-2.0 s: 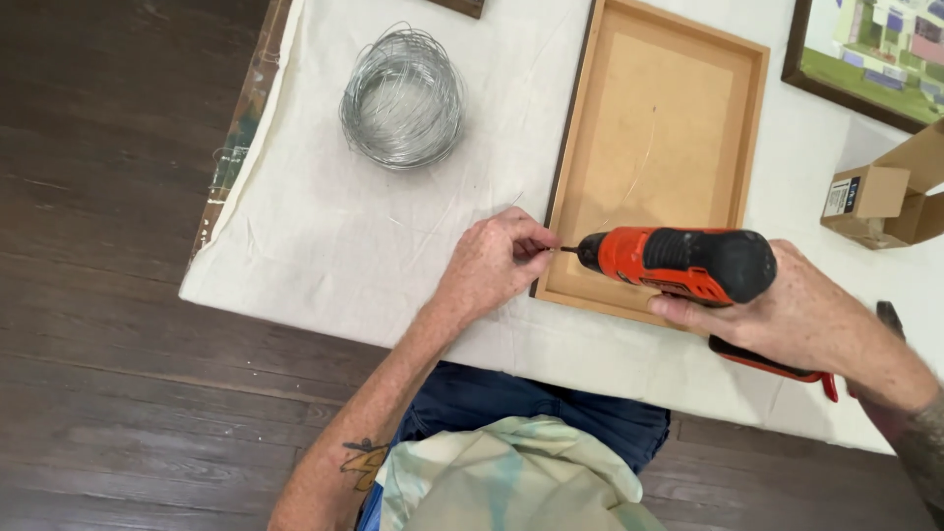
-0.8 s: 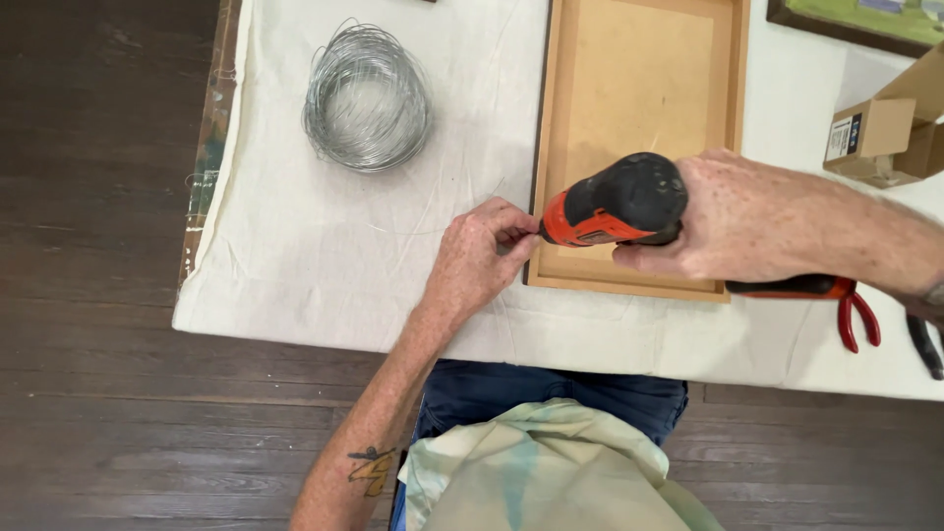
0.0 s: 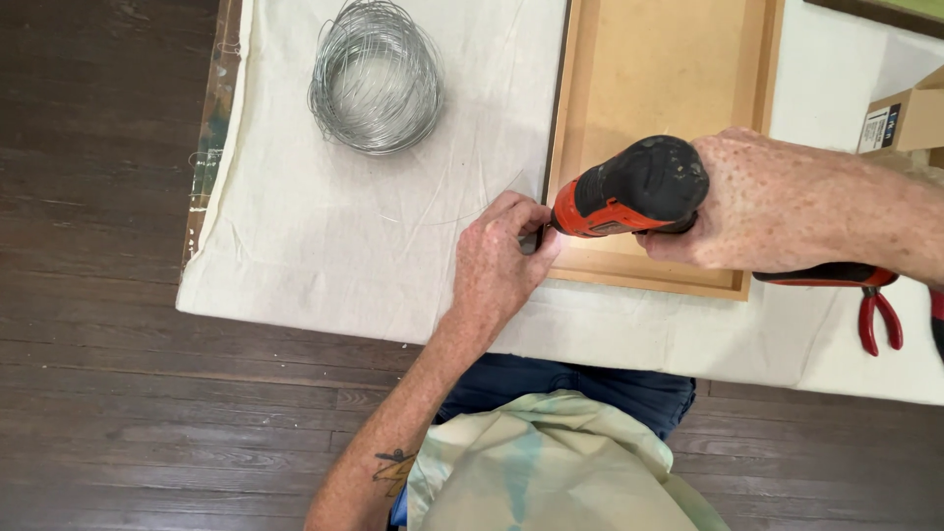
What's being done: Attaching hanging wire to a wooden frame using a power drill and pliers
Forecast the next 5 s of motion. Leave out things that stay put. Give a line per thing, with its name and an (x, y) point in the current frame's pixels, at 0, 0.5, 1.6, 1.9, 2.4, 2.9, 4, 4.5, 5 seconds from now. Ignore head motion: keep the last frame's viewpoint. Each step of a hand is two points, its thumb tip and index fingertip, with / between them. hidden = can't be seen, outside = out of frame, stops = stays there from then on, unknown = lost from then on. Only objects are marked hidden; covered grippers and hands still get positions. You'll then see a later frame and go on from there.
orange and black cordless drill: (649, 196) (646, 203) outside outside outside outside stops
short piece of hanging wire: hidden hidden (671, 170) (671, 170) (671, 170) (671, 170) hidden (701, 143) (702, 153)
small metal screw: hidden hidden hidden hidden hidden hidden outside (740, 184) (729, 166)
left hand: (553, 233)/(552, 222) (554, 236)/(554, 221) outside (932, 128)/(934, 129) (904, 136)/(904, 119) (882, 124)/(881, 122) outside (728, 196)/(715, 166) (719, 166)/(714, 145)
right hand: (650, 246)/(691, 228) (652, 251)/(696, 241) outside outside outside outside outside (754, 194)/(756, 178) (742, 170)/(738, 155)

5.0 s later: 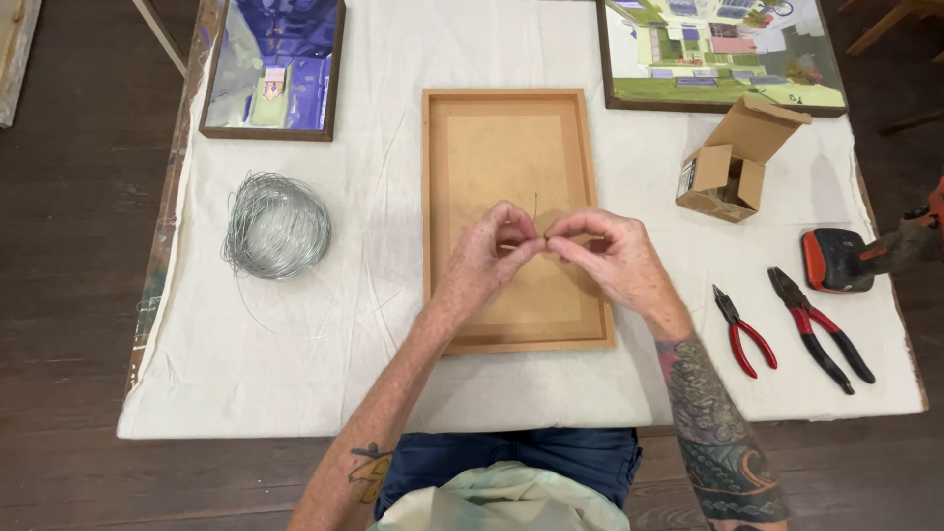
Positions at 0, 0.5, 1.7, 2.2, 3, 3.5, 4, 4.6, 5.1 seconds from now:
short piece of hanging wire: (535, 233) (517, 214) (534, 300) (519, 322) (515, 318) (512, 323) (511, 314) (504, 320) (502, 320)
small metal screw: (544, 240) (542, 198) (596, 268) (610, 299) (617, 299) (612, 306) (612, 300) (604, 306) (601, 305)
left hand: (541, 242)/(531, 227) (548, 207)/(544, 193) (592, 281)/(595, 270) (601, 308)/(604, 300) (604, 307)/(608, 300) (603, 311)/(604, 306) (602, 308)/(605, 304) (598, 310)/(601, 307) (594, 312)/(596, 309)
right hand: (551, 243)/(547, 232) (547, 196)/(551, 186) (603, 268)/(606, 264) (620, 303)/(619, 292) (626, 302)/(619, 294) (621, 305)/(616, 300) (620, 303)/(612, 299) (613, 308)/(611, 308) (606, 307)/(605, 310)

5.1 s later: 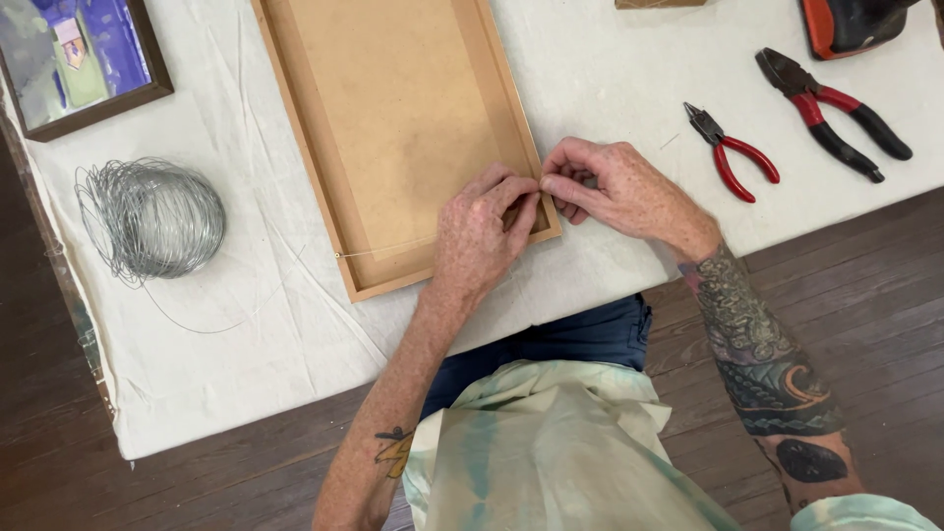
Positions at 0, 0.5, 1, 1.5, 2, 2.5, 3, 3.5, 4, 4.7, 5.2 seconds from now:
orange and black cordless drill: (858, 21) (858, 21) (858, 21) (858, 21) (713, 110) (581, 190) (570, 183) (519, 159) (531, 140) (543, 137) (545, 142)
right hand: (543, 185)/(547, 188) (548, 183)/(548, 184) (544, 192)/(548, 185) outside unknown

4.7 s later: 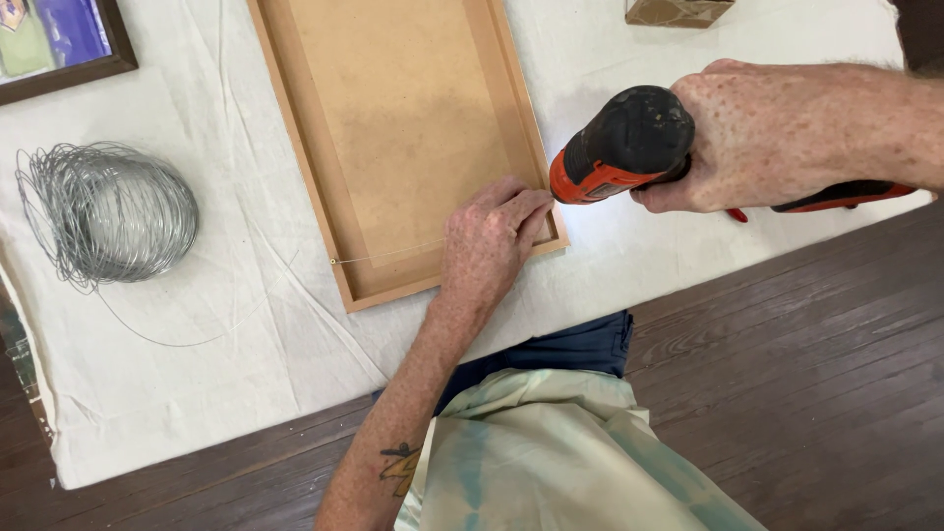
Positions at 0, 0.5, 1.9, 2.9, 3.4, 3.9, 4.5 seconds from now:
orange and black cordless drill: (637, 148) (635, 153) (630, 158) (630, 158) (631, 167) (676, 164) (715, 159)
short piece of hanging wire: (441, 245) (440, 248) (439, 246) (438, 250) (439, 248) (472, 219) (472, 219)
left hand: (543, 203)/(543, 206) (544, 204)/(543, 205) (543, 214)/(546, 211) (545, 210)/(548, 210) (547, 215)/(544, 209) (576, 246)/(541, 201) (529, 266)/(479, 194)
right hand: (649, 205)/(686, 199) (649, 204)/(710, 202) (647, 205)/(695, 190) (649, 202)/(692, 189) (653, 202)/(689, 198) (690, 202)/(719, 188) (695, 218)/(688, 179)

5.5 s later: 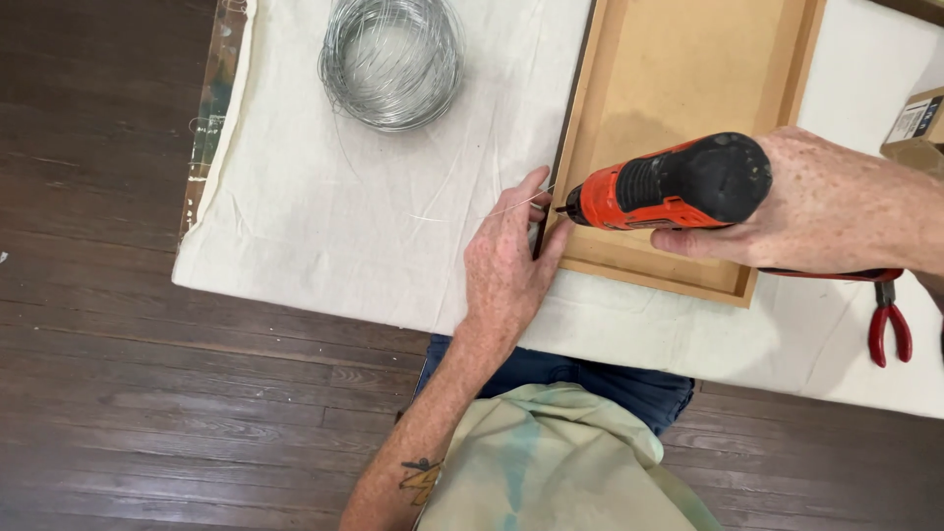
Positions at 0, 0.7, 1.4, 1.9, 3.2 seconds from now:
orange and black cordless drill: (686, 187) (657, 178) (657, 188) (655, 185) outside
left hand: (564, 224)/(545, 170) (562, 218)/(551, 177) (562, 221)/(553, 178) (560, 224)/(552, 178) (605, 275)/(613, 223)
right hand: (652, 249)/(646, 199) (645, 231)/(682, 207) (663, 237)/(712, 215) (663, 242)/(673, 219) outside

